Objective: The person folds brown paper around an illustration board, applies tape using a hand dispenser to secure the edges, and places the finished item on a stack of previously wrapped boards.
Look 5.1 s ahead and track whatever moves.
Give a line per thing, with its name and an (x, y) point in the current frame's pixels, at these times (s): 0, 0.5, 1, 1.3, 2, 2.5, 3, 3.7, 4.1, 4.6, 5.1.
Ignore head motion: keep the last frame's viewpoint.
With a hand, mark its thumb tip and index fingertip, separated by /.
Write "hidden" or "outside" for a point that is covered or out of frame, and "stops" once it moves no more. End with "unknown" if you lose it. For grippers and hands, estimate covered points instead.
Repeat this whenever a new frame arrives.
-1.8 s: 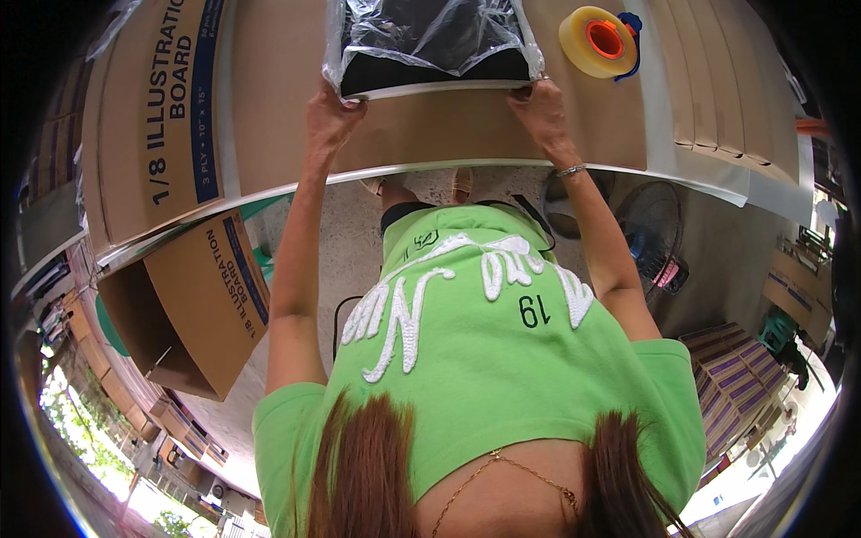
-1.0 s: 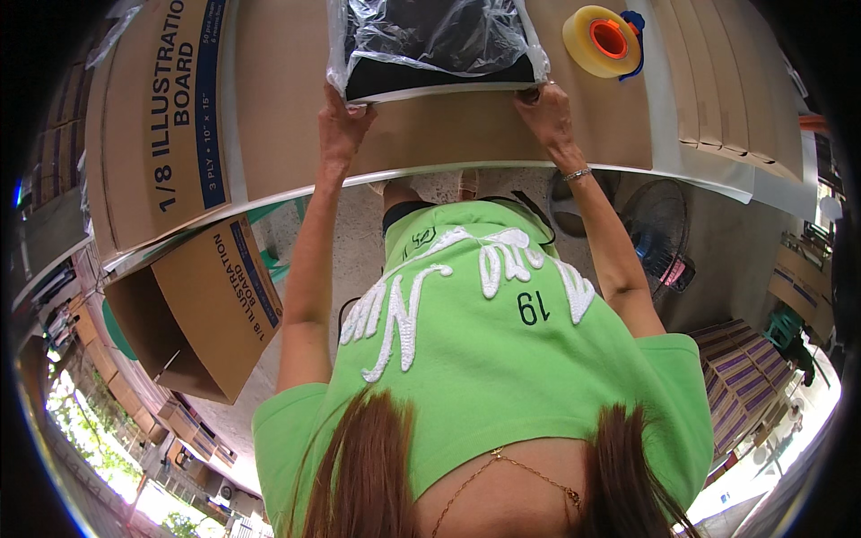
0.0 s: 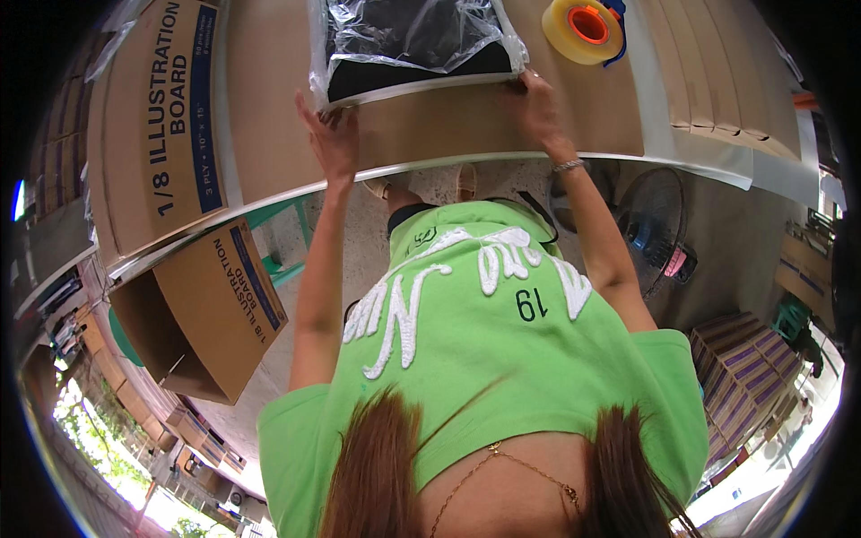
plastic-wrapped pack of black illustration boards: (414, 30) (414, 30) (414, 30) (414, 30) (414, 30) (414, 30) (414, 30) outside outside outside outside
brown wrapping paper sheet: (422, 56) (422, 56) (429, 39) (428, 38) (407, 23) (420, 11) (410, 20) stops
blue and orange tape dispenser with tape roll: (584, 27) (582, 27) (606, 38) (687, 87) (612, 91) hidden hidden hidden hidden hidden hidden
left hand: (361, 114)/(312, 94) (515, 156)/(518, 130) (565, 149)/(564, 135) (551, 131)/(547, 126) (531, 131)/(520, 129) (531, 128)/(532, 124) (303, 54)/(300, 52) (343, 12)/(354, 16) (342, 13)/(350, 18) (345, 18)/(357, 21) (350, 13)/(359, 17)
right hand: (508, 91)/(513, 82) (610, 37)/(631, 41) (618, 42)/(626, 46) (700, 91)/(699, 85) (623, 51)/(659, 56) outside outside (493, 1)/(491, 22) outside/(483, 12) outside/(485, 11) outside/(490, 12)

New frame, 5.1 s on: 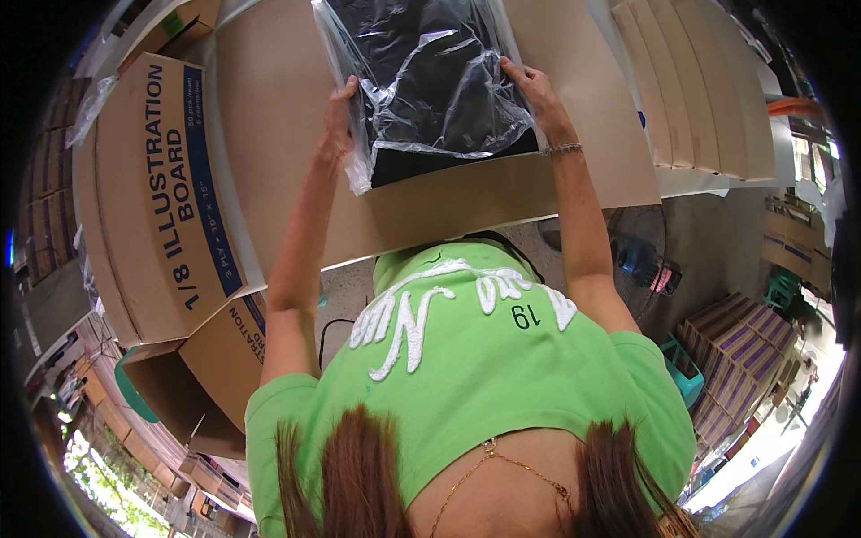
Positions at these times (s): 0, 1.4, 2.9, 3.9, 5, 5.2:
plastic-wrapped pack of black illustration boards: (430, 70) (427, 73) (392, 72) (380, 52) (370, 71) (370, 71)
brown wrapping paper sheet: (430, 105) (430, 105) (408, 86) (381, 63) (437, 83) (443, 73)
left hand: (355, 77)/(363, 80) (351, 70)/(366, 74) (385, 64)/(337, 41) (409, 76)/(376, 41) (416, 52)/(314, 46) (409, 55)/(323, 65)
right hand: (502, 62)/(496, 72) (502, 56)/(501, 64) (450, 52)/(462, 45) (444, 53)/(449, 55) (465, 64)/(471, 42) (502, 57)/(510, 40)

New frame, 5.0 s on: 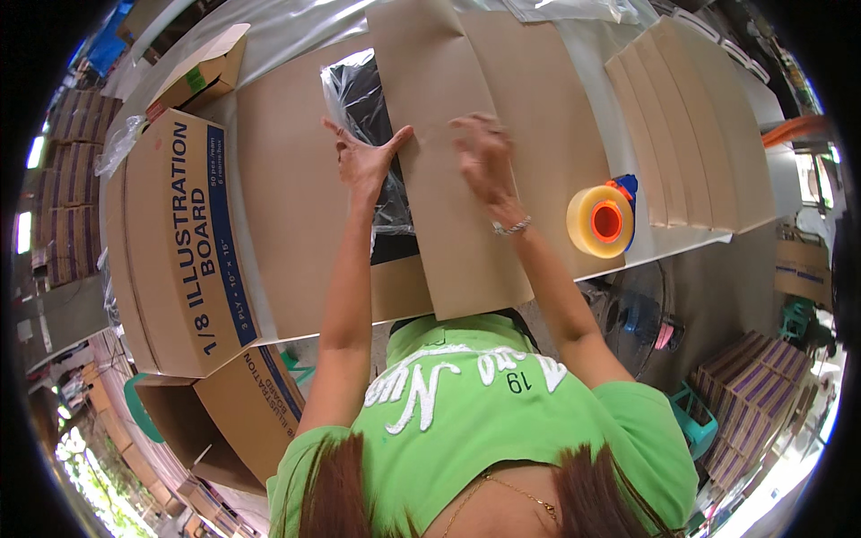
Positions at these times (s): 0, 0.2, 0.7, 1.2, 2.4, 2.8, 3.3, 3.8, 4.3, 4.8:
brown wrapping paper sheet: (430, 164) (430, 157) (418, 160) (412, 164) (424, 161) (408, 170) (389, 175) (380, 180) (389, 178) (426, 168)
left hand: (414, 131)/(323, 123) (408, 134)/(332, 139) (397, 146)/(321, 146) (398, 141)/(321, 144) (335, 150)/(305, 154) (274, 206)/(252, 215) (248, 198)/(253, 201) (285, 177)/(249, 165) (294, 106)/(297, 118) (436, 83)/(416, 88)
right hand: (458, 143)/(463, 121) (494, 132)/(503, 112) (492, 171)/(488, 154) (474, 122)/(474, 98) (409, 109)/(414, 76) (418, 106)/(421, 74) unknown

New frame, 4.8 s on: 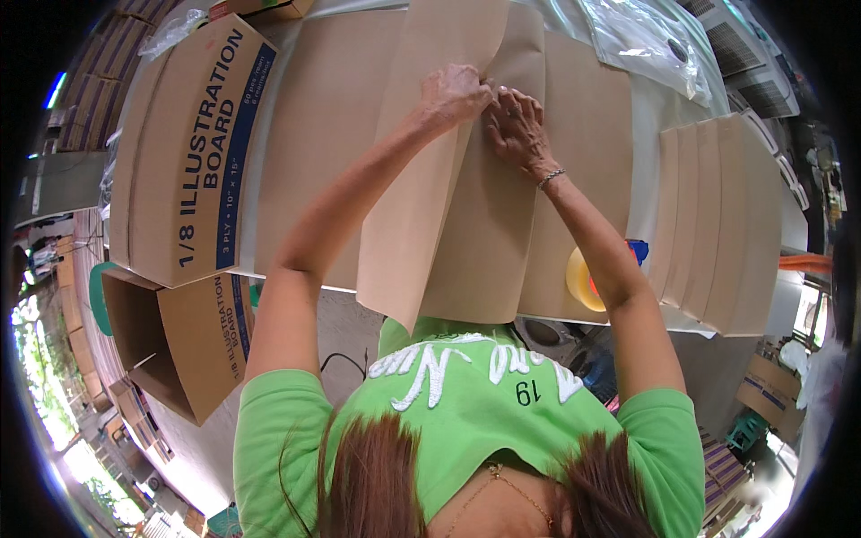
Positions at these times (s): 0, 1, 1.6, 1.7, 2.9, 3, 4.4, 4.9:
brown wrapping paper sheet: (451, 161) (447, 159) (458, 140) (458, 138) (452, 137) (449, 138) (453, 140) (457, 149)
left hand: (492, 85)/(470, 83) (501, 106)/(475, 117) (502, 103)/(497, 110) (503, 102)/(498, 112) (501, 93)/(487, 120) (503, 91)/(488, 118) (394, 92)/(394, 90) (386, 118)/(390, 115)
right hand: (488, 123)/(486, 89) (493, 86)/(485, 55) (498, 116)/(496, 86) (496, 117)/(494, 87) (523, 56)/(520, 52) (521, 71)/(519, 70) (502, 126)/(513, 134) (505, 123)/(517, 130)

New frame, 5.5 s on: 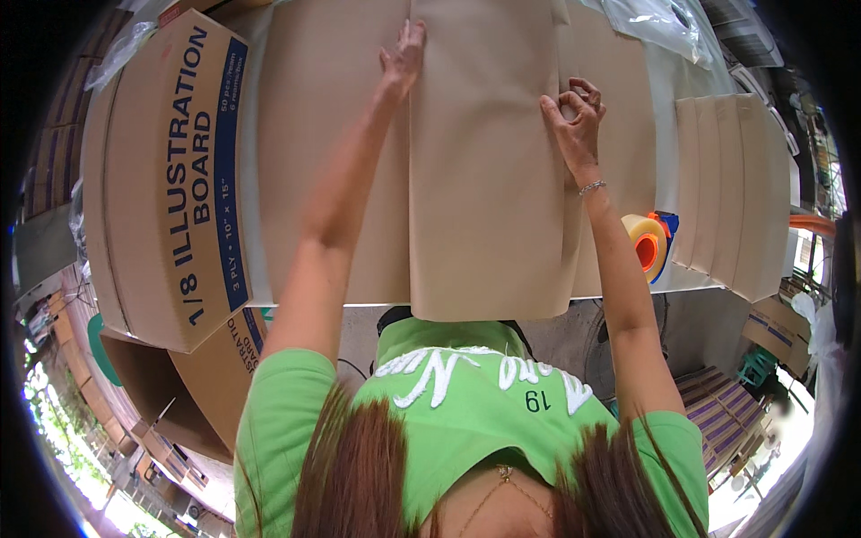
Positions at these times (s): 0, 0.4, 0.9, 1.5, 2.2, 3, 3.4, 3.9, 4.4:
brown wrapping paper sheet: (487, 137) (491, 137) (483, 131) (478, 122) (493, 138) stops
blue and orange tape dispenser with tape roll: (647, 246) (647, 246) (647, 246) (647, 246) (647, 246) (667, 221) (603, 119) (575, 114) (574, 115)
left hand: (415, 34)/(414, 26) (432, 223)/(401, 185) (520, 99)/(522, 64) unknown
right hand: (541, 99)/(553, 104) (541, 98)/(552, 101) (533, 95)/(543, 95) (534, 48)/(544, 23) (635, 255)/(657, 235) (677, 239)/(685, 226) (602, 121)/(638, 94) (571, 113)/(600, 77) (572, 117)/(600, 80)

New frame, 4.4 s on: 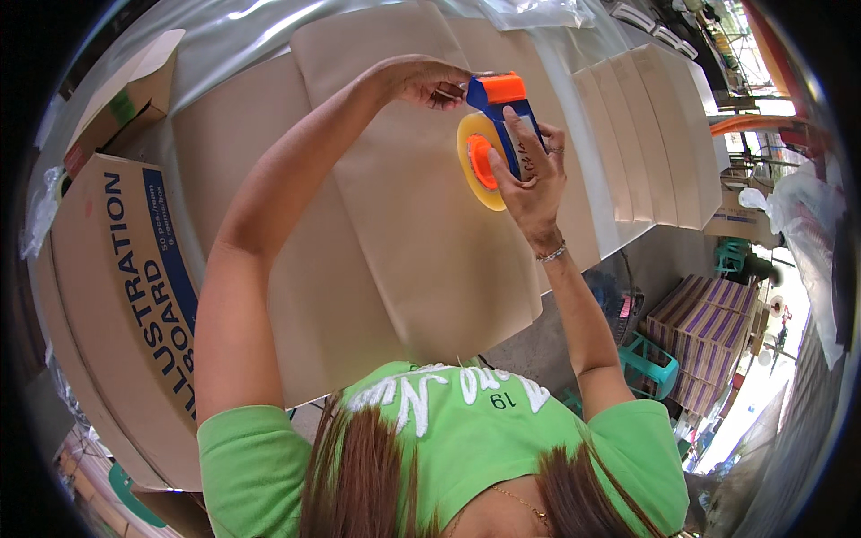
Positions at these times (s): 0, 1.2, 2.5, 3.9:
blue and orange tape dispenser with tape roll: (494, 145) (493, 139) (481, 89) (538, 285)
left hand: (487, 74)/(472, 95) (484, 66)/(472, 68) (439, 53)/(446, 42) (482, 132)/(496, 107)
right hand: (494, 152)/(511, 111) (488, 134)/(502, 97) (446, 54)/(456, 56) (517, 258)/(516, 237)

